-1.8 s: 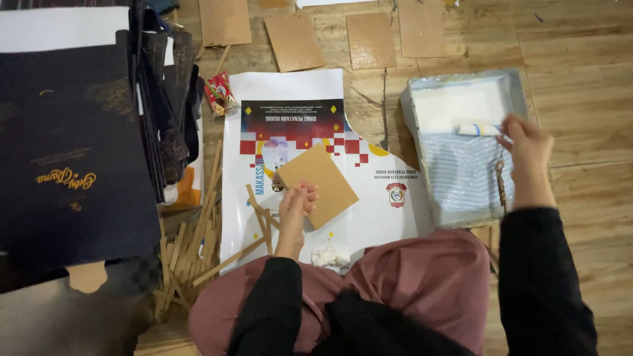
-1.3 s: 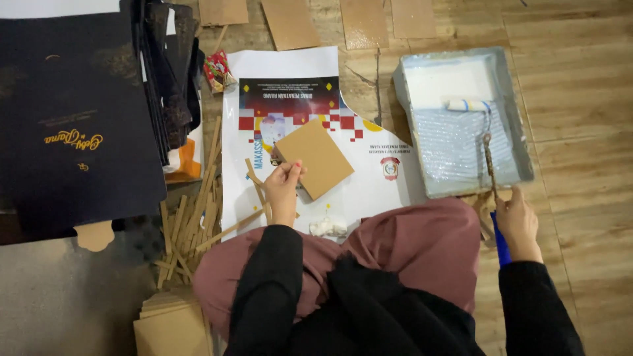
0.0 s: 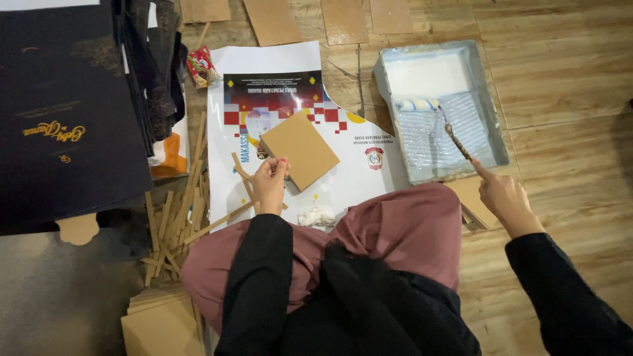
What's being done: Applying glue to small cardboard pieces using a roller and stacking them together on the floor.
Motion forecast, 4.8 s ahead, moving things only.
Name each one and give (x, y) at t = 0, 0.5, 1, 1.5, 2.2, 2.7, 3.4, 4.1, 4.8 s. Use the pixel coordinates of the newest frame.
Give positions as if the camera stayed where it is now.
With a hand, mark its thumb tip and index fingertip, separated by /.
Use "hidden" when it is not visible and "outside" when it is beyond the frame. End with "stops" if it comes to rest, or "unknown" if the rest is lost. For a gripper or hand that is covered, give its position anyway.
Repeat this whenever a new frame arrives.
paint roller with blue handle: (463, 150) (483, 149) (363, 180) (361, 180) (354, 179) (323, 164) (350, 188) (374, 207) (386, 210)
left hand: (281, 161)/(286, 161) (286, 178)/(282, 178) (299, 188)/(295, 191) (303, 190)/(274, 170) (301, 188)/(277, 170) (303, 188)/(282, 174) (274, 190)/(275, 193) (247, 178)/(257, 183) (251, 175)/(258, 182)
right hand: (488, 185)/(475, 161) (519, 194)/(505, 161) (415, 213)/(393, 190) (417, 217)/(391, 192) (421, 216)/(388, 193) (384, 196)/(353, 176) (417, 223)/(382, 201) (454, 247)/(406, 220) (452, 253)/(415, 222)

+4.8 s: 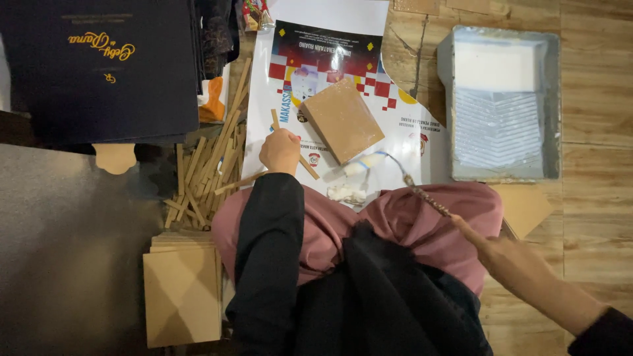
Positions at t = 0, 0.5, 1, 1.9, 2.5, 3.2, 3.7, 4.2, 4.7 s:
paint roller with blue handle: (429, 200) (426, 170) (440, 169) (418, 147) (546, 158) (520, 175) stops
left hand: (290, 135)/(295, 144) (302, 141)/(302, 150) (322, 147)/(315, 154) (335, 155)/(322, 157) (341, 145)/(327, 138) stops
right hand: (487, 256)/(456, 218) (484, 219)/(450, 186) (493, 218)/(466, 187) (467, 190)/(442, 162) (572, 205)/(578, 176) (432, 152)/(426, 141) (392, 143)/(385, 135) stops

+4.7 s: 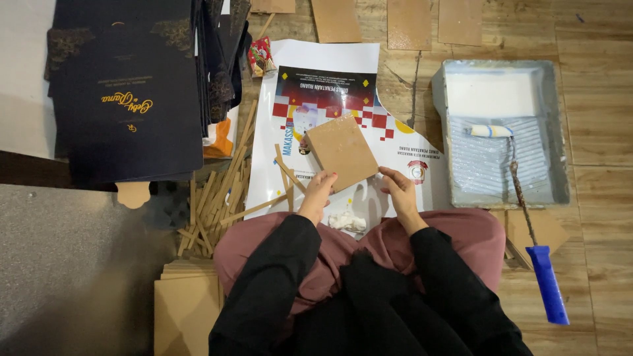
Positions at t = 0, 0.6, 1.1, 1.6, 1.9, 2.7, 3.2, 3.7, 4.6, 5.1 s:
small brown cardboard piece: (343, 153) (343, 155) (335, 150) (342, 156) (346, 158) (347, 145) (345, 152) (346, 153) (346, 140) (349, 142)
left hand: (337, 173)/(325, 173) (327, 180)/(320, 175) (319, 179)/(318, 175) (321, 184)/(321, 177) (327, 188)/(328, 182) (325, 174)/(326, 164) (327, 182)/(316, 170) (326, 184)/(325, 174) (327, 177)/(326, 167) (328, 178)/(327, 167)
right hand: (385, 177)/(381, 167) (387, 177)/(381, 174) (391, 177)/(380, 172) (387, 179)/(377, 176) (387, 179)/(382, 180) (393, 177)/(384, 163) (389, 174)/(383, 167) (383, 180)/(382, 170) (394, 172)/(386, 160) (390, 173)/(387, 163)

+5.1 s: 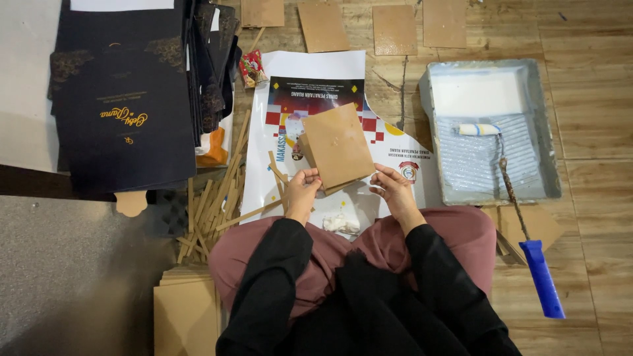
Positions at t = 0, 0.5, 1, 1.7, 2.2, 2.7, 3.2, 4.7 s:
small brown cardboard piece: (339, 146) (341, 144) (350, 139) (353, 130) (349, 130) (347, 128) (346, 132) outside
small brown cardboard piece: (323, 27) (323, 27) (323, 27) (323, 27) (323, 27) (323, 27) (326, 25) (298, 121)
left hand: (319, 182)/(317, 171) (323, 182)/(321, 172) (329, 176)/(329, 167) (311, 106)/(311, 106) (305, 55)/(304, 51) (310, 55)/(313, 55) (315, 49)/(317, 53) (287, 163)/(287, 168)
right hand: (380, 175)/(377, 165) (380, 171)/(378, 166) (381, 171)/(380, 168) (381, 169)/(380, 166) (377, 171)/(376, 166) (375, 169)/(374, 165) (373, 169)/(371, 166) (388, 50)/(390, 45)

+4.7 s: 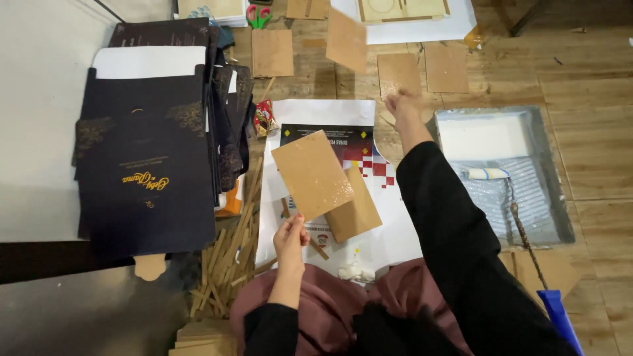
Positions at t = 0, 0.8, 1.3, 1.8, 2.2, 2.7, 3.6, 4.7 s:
paint roller with blue handle: (525, 242) (525, 242) (526, 247) (547, 247) (431, 257) (397, 262) (398, 262) (383, 252)
small brown cardboard piece: (347, 40) (340, 84) stops
small brown cardboard piece: (313, 175) (338, 204) (346, 208) stops
left hand: (302, 217)/(303, 221) (326, 237)/(327, 244) (326, 242)/(331, 242) (330, 241)/(329, 236) (330, 238)/(328, 231) (336, 241)/(337, 243) (333, 243)/(336, 246) (322, 245)/(325, 247)
right hand: (396, 99)/(398, 95) (560, 273)/(560, 264) (528, 281)/(549, 262) (552, 301)/(554, 266) (458, 316)/(446, 273) (438, 320)/(418, 284) (449, 319)/(420, 286) (425, 297)/(399, 268)

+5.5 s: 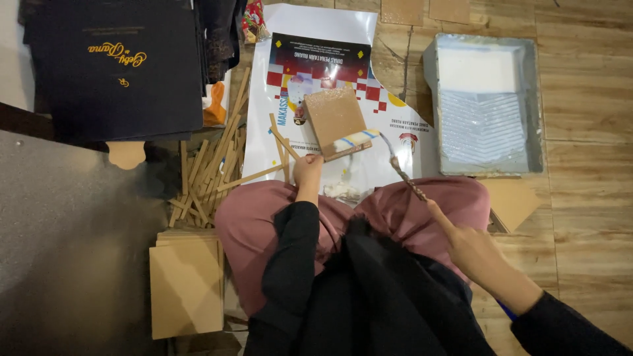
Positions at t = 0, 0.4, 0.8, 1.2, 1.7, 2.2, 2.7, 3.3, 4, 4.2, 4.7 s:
paint roller with blue handle: (409, 183) (394, 172) (374, 134) (406, 190) (481, 163) (502, 174) stops
small brown cardboard piece: (338, 124) (338, 124) (338, 124) (338, 124) (338, 123) (343, 120) (345, 128) (341, 126) (351, 94) (349, 53) (305, 10)
left hand: (320, 159)/(319, 161) (325, 162)/(324, 164) (323, 161)/(323, 162) (322, 161)/(322, 162) (321, 164)/(318, 170) (333, 155)/(331, 160) (334, 162)/(332, 166) (338, 165)/(337, 166) (328, 148)/(331, 143) (322, 140)/(330, 136) (324, 136)/(329, 134)
right hand: (450, 243)/(431, 208) (431, 222)/(412, 189) (405, 180)/(389, 151) (445, 239)/(425, 207) (502, 219)/(501, 177) (511, 201)/(527, 183) (371, 166)/(365, 166) (367, 153)/(362, 153) (380, 122)/(377, 124) (384, 86)/(382, 90) (357, 64)/(356, 63)

